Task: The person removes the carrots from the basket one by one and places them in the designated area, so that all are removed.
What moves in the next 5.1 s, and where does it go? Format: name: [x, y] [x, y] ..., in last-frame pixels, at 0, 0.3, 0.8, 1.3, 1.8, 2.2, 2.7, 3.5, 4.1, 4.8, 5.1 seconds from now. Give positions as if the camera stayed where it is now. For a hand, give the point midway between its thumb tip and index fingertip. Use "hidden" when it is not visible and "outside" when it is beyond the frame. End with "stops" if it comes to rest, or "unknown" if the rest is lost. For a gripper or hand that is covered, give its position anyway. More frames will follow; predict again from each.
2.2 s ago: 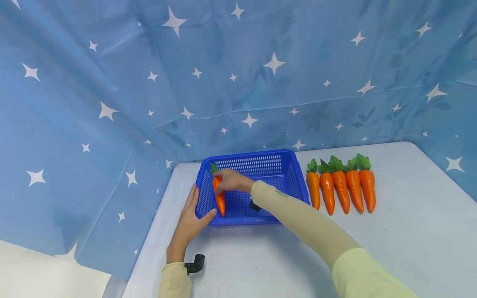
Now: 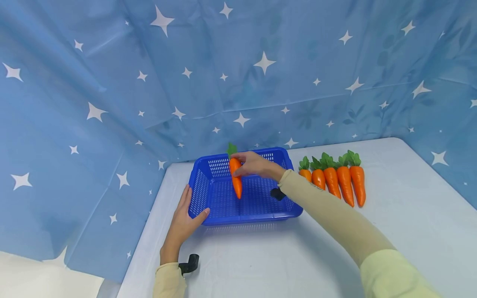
orange toy carrot with green leaves: [236, 173] [239, 171] [245, 167] [254, 164] [264, 162] [271, 160] [284, 159] [304, 160] [328, 160] [357, 164] [367, 165]
right hand: [235, 167] [238, 164] [245, 160] [255, 156] [265, 153] [273, 152] [286, 152] [307, 152] [332, 152] [361, 154] [371, 156]

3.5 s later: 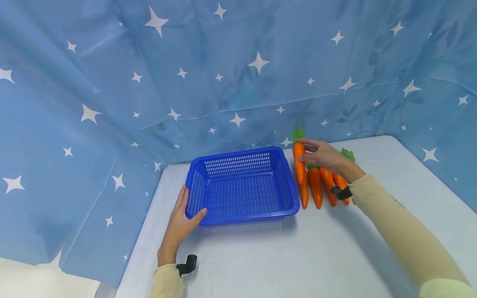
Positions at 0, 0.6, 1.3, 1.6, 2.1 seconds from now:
orange toy carrot with green leaves: [300, 158] [323, 158] [351, 161] [361, 163] [370, 170]
right hand: [302, 151] [327, 150] [355, 152] [365, 153] [373, 161]

